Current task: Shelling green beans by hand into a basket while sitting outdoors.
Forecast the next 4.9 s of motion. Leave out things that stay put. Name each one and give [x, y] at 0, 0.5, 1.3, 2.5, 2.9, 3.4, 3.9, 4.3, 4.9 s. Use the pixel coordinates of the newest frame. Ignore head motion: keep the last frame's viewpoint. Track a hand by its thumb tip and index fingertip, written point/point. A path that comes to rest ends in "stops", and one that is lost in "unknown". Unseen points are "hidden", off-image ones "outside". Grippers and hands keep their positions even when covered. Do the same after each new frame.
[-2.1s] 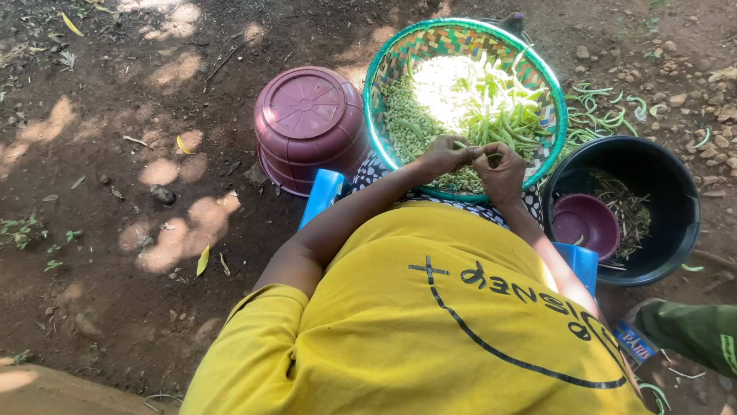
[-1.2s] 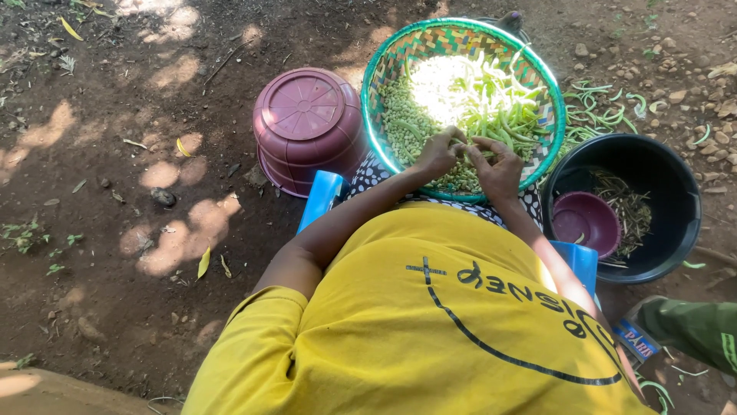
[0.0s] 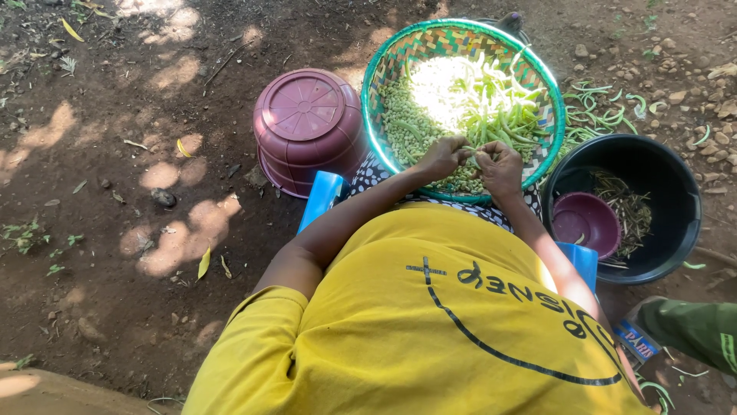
green bean pod: [473, 151] [467, 152] [489, 146] [478, 143] [469, 146] [472, 145] stops
left hand: [470, 150]/[473, 154] [463, 147]/[469, 151] [458, 131]/[458, 131] [466, 140]/[461, 137] [467, 144]/[464, 139] [471, 134]/[465, 131] [476, 129]/[466, 131] [469, 130]/[469, 142] [470, 130]/[465, 142]
right hand: [478, 152]/[476, 151] [467, 158]/[468, 154] [495, 156]/[489, 131] [491, 141]/[491, 140] [472, 143]/[472, 140] [474, 145]/[472, 141] [469, 147]/[472, 144] [474, 147]/[469, 149] [472, 142]/[472, 142]

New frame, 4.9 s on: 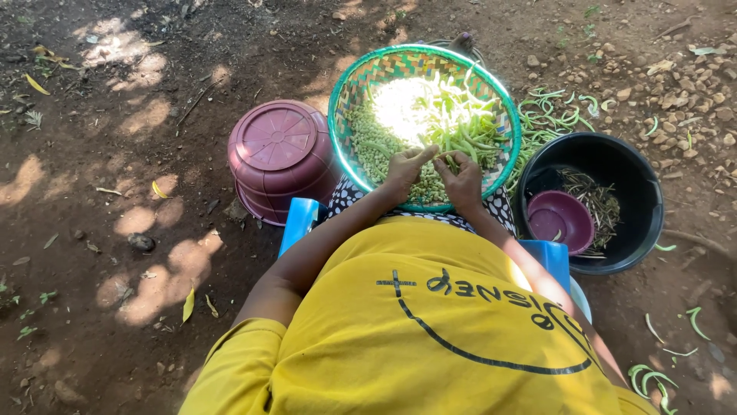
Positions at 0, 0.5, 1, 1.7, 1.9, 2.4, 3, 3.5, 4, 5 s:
left hand: [434, 146]/[431, 157] [436, 155]/[433, 163] [435, 157]/[435, 161] [432, 154]/[434, 161] [441, 148]/[439, 165] [438, 151]/[441, 161] [431, 147]/[438, 158] [437, 156]/[435, 171] [430, 154]/[437, 165] [438, 161]/[434, 175]
right hand: [437, 157]/[437, 158] [437, 160]/[436, 164] [443, 156]/[439, 161] [439, 152]/[442, 154] [442, 151]/[442, 156] [449, 147]/[445, 154] [439, 151]/[441, 154] [434, 155]/[432, 160] [433, 152]/[439, 160] [437, 157]/[431, 162]

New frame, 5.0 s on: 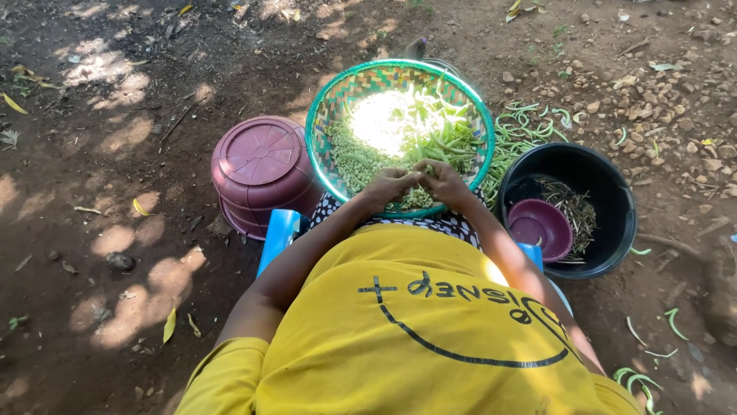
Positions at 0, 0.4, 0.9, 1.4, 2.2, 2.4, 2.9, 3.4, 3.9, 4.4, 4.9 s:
long curved green bean pod: hidden hidden hidden hidden hidden hidden hidden hidden [424, 156] [414, 136] [416, 129]
left hand: [419, 173]/[416, 186] [414, 167]/[420, 177] [406, 163]/[411, 169] [410, 163]/[414, 173] [393, 155]/[401, 169] [390, 144]/[396, 153] [377, 194]/[372, 180] [388, 170]/[383, 169] [425, 160]/[424, 155] [415, 152]/[413, 157] [416, 150]/[424, 151]
right hand: [418, 168]/[412, 174] [429, 159]/[421, 160] [412, 165]/[420, 163] [414, 167]/[413, 166] [430, 165]/[419, 165] [424, 161]/[431, 162] [424, 166]/[422, 169] [419, 167]/[415, 162] [415, 170]/[411, 175] [414, 173]/[410, 168] [428, 169]/[419, 165]

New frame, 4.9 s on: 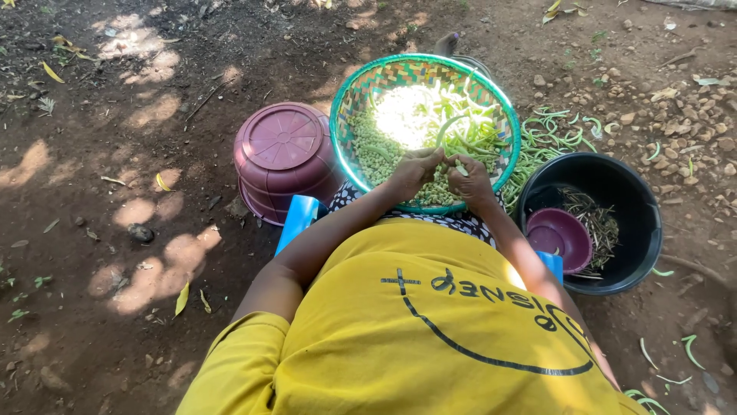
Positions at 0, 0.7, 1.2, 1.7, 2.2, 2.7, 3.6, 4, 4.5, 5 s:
long curved green bean pod: [444, 126] [445, 133] [443, 129] [458, 148] [457, 148] [429, 124] [442, 129] [434, 130] [448, 137] [457, 140]
left hand: [443, 147]/[451, 149] [448, 151]/[444, 155] [440, 145]/[446, 149] [443, 152]/[449, 164] [438, 146]/[452, 148] [436, 144]/[437, 150] [439, 148]/[448, 154] [435, 145]/[442, 147] [440, 148]/[443, 148] [445, 152]/[449, 150]
right hand: [453, 168]/[444, 163] [437, 160]/[435, 159] [447, 160]/[440, 167] [463, 148]/[456, 141] [464, 152]/[468, 148] [450, 155]/[444, 154] [447, 166]/[445, 162] [446, 157]/[447, 158] [439, 164]/[442, 165] [449, 166]/[443, 163]

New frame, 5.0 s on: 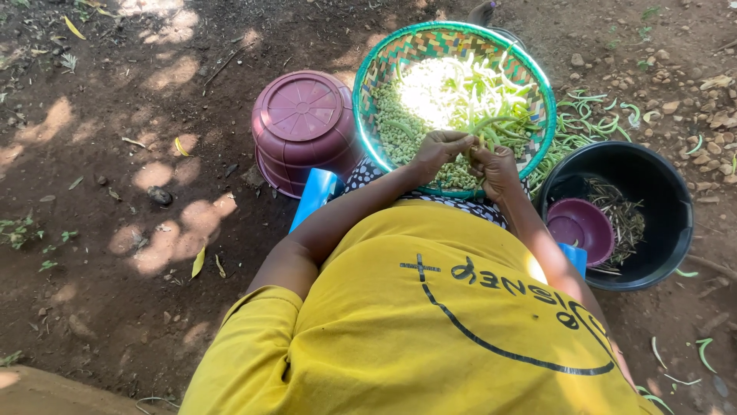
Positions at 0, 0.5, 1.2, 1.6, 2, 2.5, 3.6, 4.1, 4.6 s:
long curved green bean pod: [486, 122] [475, 117] [454, 134] [449, 135] [469, 135] [470, 133] [472, 134] [468, 144] [461, 141]
left hand: [472, 135]/[476, 133] [473, 138]/[466, 153] [467, 142]/[468, 141] [462, 145]/[466, 140] [457, 128]/[466, 146] [474, 139]/[472, 149] [463, 130]/[470, 146] [471, 144]/[470, 156] [463, 141]/[468, 151]
right hand: [475, 149]/[469, 145] [470, 146]/[474, 157] [487, 140]/[484, 141] [455, 148]/[466, 144] [477, 144]/[472, 145] [479, 148]/[474, 151] [475, 145]/[476, 145] [473, 147]/[472, 150] [470, 143]/[470, 139]

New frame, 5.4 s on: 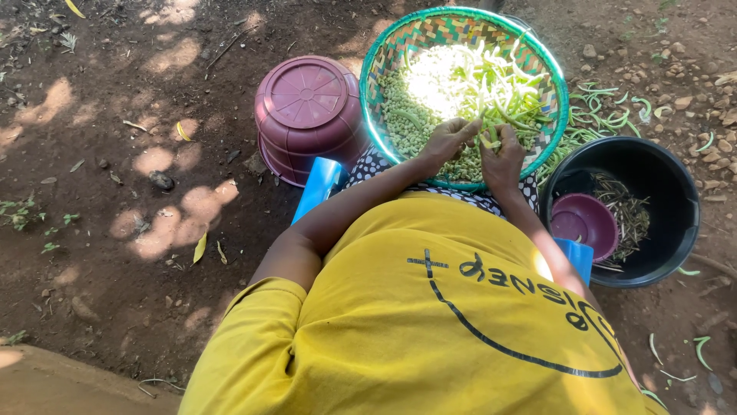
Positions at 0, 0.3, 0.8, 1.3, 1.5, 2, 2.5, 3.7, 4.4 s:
long curved green bean pod: [480, 122] [473, 133] [466, 134] [478, 132] [473, 135] [474, 135] [468, 125] [529, 127] hidden
left hand: [478, 120]/[478, 134] [481, 129]/[476, 136] [468, 141]/[475, 141] [479, 125]/[473, 132] [475, 127]/[470, 133] [472, 126]/[473, 131] [463, 124]/[465, 128] [451, 110]/[461, 107] [449, 113]/[461, 121]
right hand: [488, 130]/[488, 132] [483, 130]/[481, 136] [473, 134]/[473, 128] [483, 130]/[483, 129] [476, 129]/[475, 131] [477, 132]/[479, 130] [477, 130]/[485, 121] [521, 119]/[524, 113] [411, 59]/[435, 33]

